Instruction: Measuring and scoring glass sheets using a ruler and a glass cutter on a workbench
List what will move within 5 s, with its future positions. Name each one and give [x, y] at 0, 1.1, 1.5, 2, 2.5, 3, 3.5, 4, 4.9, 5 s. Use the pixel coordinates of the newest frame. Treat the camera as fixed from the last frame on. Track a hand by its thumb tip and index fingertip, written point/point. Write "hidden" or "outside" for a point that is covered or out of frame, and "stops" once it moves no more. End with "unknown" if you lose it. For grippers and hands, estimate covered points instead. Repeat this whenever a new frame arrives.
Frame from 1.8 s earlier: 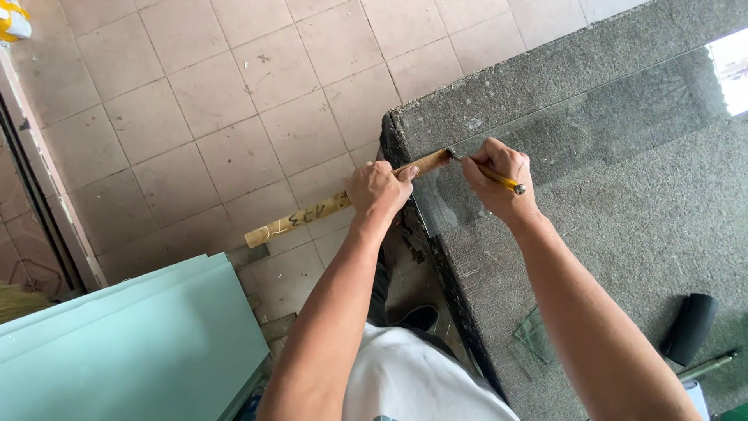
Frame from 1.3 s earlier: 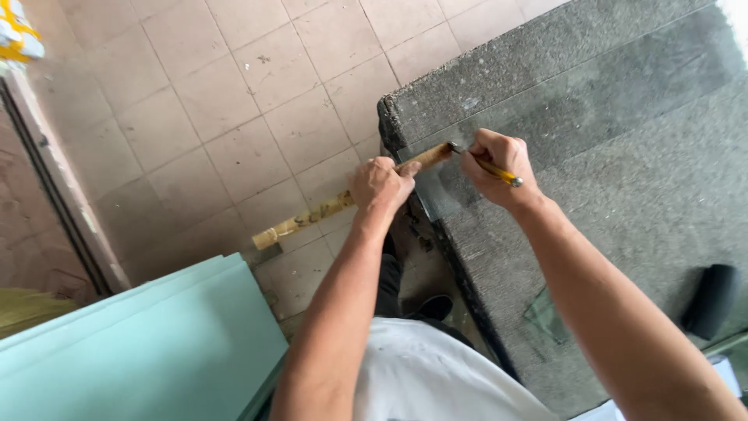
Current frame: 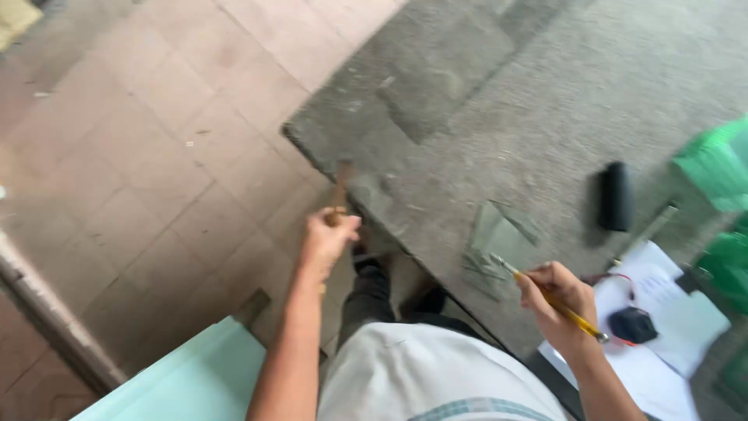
wooden ruler with taped end: [334, 225] [268, 212] [271, 210] [270, 211] [304, 249] [332, 228] [382, 241] [379, 244] [271, 211] [270, 211]
yellow-handled glass cutter: [549, 298] [406, 170] [369, 141] [369, 144] [410, 194] [479, 278] [562, 343] [566, 312] [374, 142] [369, 140]
left hand: [359, 223]/[357, 231] [310, 166]/[301, 184] [310, 164]/[301, 181] [311, 165]/[302, 183] [349, 201]/[338, 220] [336, 187]/[338, 195] [395, 236]/[400, 243] [407, 200]/[401, 220] [310, 163]/[301, 181] [309, 164]/[300, 182]
right hand: [522, 281]/[527, 294] [385, 166]/[391, 166] [353, 141]/[359, 142] [356, 144]/[362, 144] [392, 189]/[399, 190] [457, 263]/[462, 270] [534, 318]/[540, 332] [538, 288]/[543, 297] [359, 142]/[364, 142] [355, 140]/[359, 140]

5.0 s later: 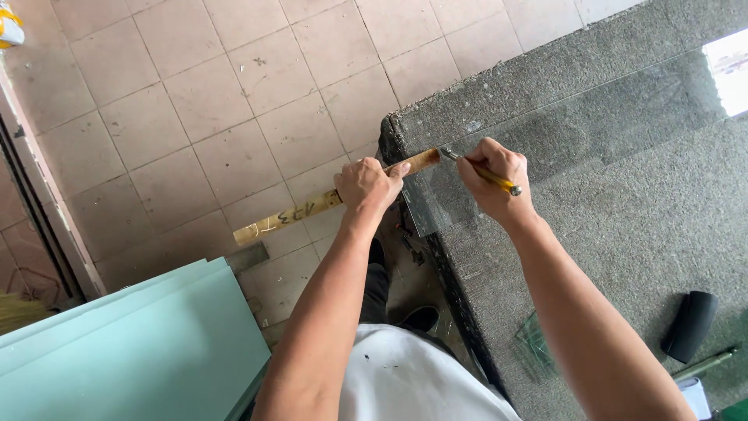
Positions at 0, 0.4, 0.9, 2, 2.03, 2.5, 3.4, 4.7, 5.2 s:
wooden ruler with taped end: [338, 196] [338, 197] [352, 228] [385, 256] [415, 267] [493, 327] [338, 205] [358, 254] [388, 234]
yellow-handled glass cutter: [483, 171] [475, 171] [491, 213] outside outside outside [494, 193] [496, 244] [522, 310]
left hand: [400, 165]/[377, 177] [402, 166]/[378, 177] [419, 200]/[393, 209] [412, 256]/[407, 260] [443, 269]/[437, 271] [583, 321]/[521, 303] [402, 179]/[381, 188] [425, 227]/[401, 235] [422, 218]/[404, 208]
right hand: [466, 164]/[471, 167] [458, 162]/[465, 166] [473, 202]/[481, 207] outside outside outside [476, 184]/[481, 186] [479, 233]/[486, 236] [500, 299]/[508, 306]

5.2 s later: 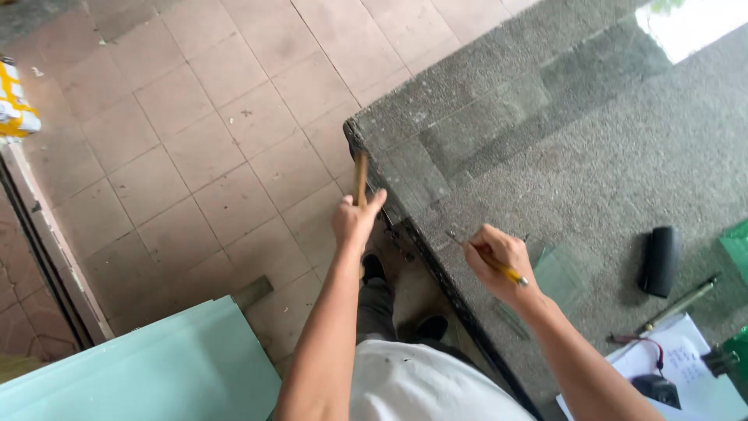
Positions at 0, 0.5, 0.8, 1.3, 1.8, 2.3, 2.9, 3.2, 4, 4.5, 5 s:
wooden ruler with taped end: [361, 216] [316, 256] [412, 271] [369, 271] [312, 238] [322, 207] [322, 206] [321, 205] [340, 236] [366, 270] [327, 251]
yellow-handled glass cutter: [489, 258] [515, 331] [531, 312] [584, 331] [589, 308] [479, 176] [435, 159] [435, 160] [458, 196] [480, 233] [509, 284]
small cut glass rectangle: hidden hidden [472, 295] [558, 276] [545, 281] [545, 281] hidden hidden hidden hidden hidden
left hand: [387, 195]/[373, 192] [336, 222]/[338, 230] [455, 256]/[449, 258] [364, 231]/[375, 242] [355, 194]/[345, 219] [371, 171]/[358, 186] [371, 165]/[355, 181] [372, 168]/[356, 182] [397, 199]/[377, 214] [415, 225]/[385, 237] [346, 212]/[344, 223]
right hand: [467, 253]/[476, 257] [488, 310]/[495, 319] [511, 281]/[494, 293] [558, 312]/[552, 324] [591, 278]/[559, 289] [448, 172]/[451, 170] [416, 152]/[421, 154] [418, 154]/[423, 156] [440, 190]/[448, 191] [461, 227]/[467, 227] [489, 280]/[474, 285]

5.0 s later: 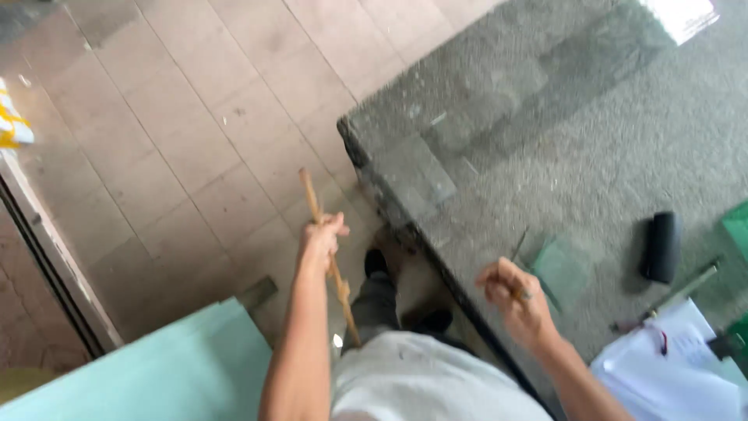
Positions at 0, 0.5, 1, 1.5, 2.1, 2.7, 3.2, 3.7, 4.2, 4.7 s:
wooden ruler with taped end: [330, 257] [386, 234] [312, 217] [316, 212] [317, 213] [327, 230] [351, 275] [361, 258] [394, 263] [309, 214]
yellow-handled glass cutter: [514, 288] [556, 291] [554, 235] [431, 160] [430, 163] [444, 184] [473, 235] [497, 281] [536, 276] [593, 264]
small cut glass rectangle: hidden hidden hidden hidden hidden hidden hidden hidden [487, 282] [540, 278]
left hand: [347, 217]/[345, 228] [402, 216]/[397, 230] [366, 178]/[350, 199] [365, 176]/[351, 189] [368, 175]/[350, 189] [379, 192]/[362, 208] [412, 235]/[384, 248] [368, 208]/[361, 215] [430, 235]/[414, 245] [366, 178]/[349, 197]
right hand: [494, 284]/[479, 289] [527, 291]/[525, 299] [549, 210]/[523, 223] [412, 156]/[413, 160] [412, 158]/[418, 160] [428, 179]/[435, 181] [455, 227]/[460, 230] [487, 280]/[477, 280] [510, 272]/[508, 282] [580, 241]/[562, 251]

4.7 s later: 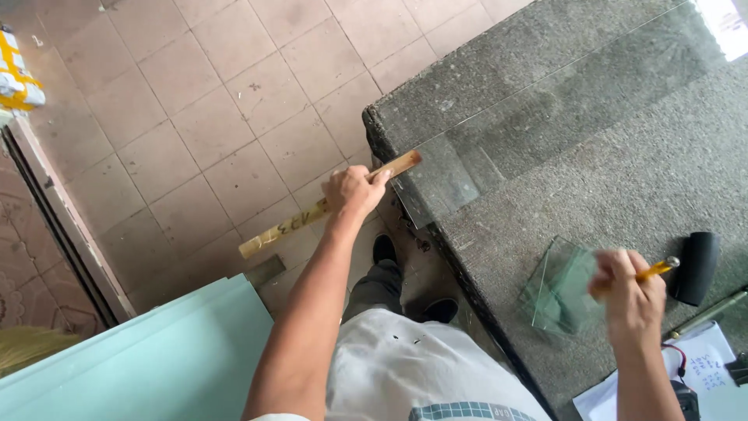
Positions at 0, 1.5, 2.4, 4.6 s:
wooden ruler with taped end: [331, 205] [338, 204] [391, 237] [165, 127]
yellow-handled glass cutter: [625, 281] [463, 162] [517, 247] outside
long clear glass strip: [573, 108] [573, 108] [573, 108] [664, 68]
left hand: [391, 171]/[372, 189] [392, 174]/[378, 185] [412, 197]/[406, 206] [148, 115]/[183, 123]
right hand: [615, 256]/[593, 264] [447, 158]/[452, 160] [506, 244]/[492, 233] outside

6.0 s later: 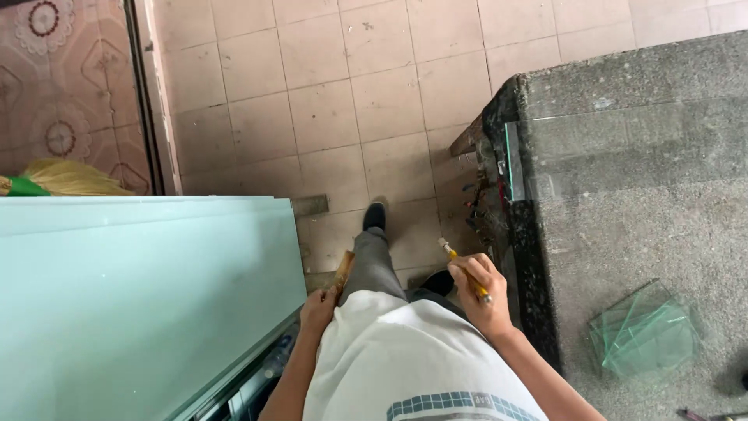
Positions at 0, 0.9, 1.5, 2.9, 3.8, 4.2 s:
wooden ruler with taped end: [331, 298] [261, 284] [410, 233] [448, 141] [445, 142] [447, 158]
yellow-handled glass cutter: [465, 271] [476, 160] [643, 305] [619, 133] [601, 139] [603, 162]
left hand: [335, 286]/[333, 298] [265, 279]/[264, 285] [426, 225]/[416, 231] [512, 130]/[493, 141] [511, 128]/[494, 138] [515, 149]/[497, 160]
right hand: [456, 267]/[451, 266] [473, 164]/[476, 157] [644, 300]/[642, 300] [599, 119]/[598, 127] [587, 129]/[592, 134] [588, 151]/[595, 156]

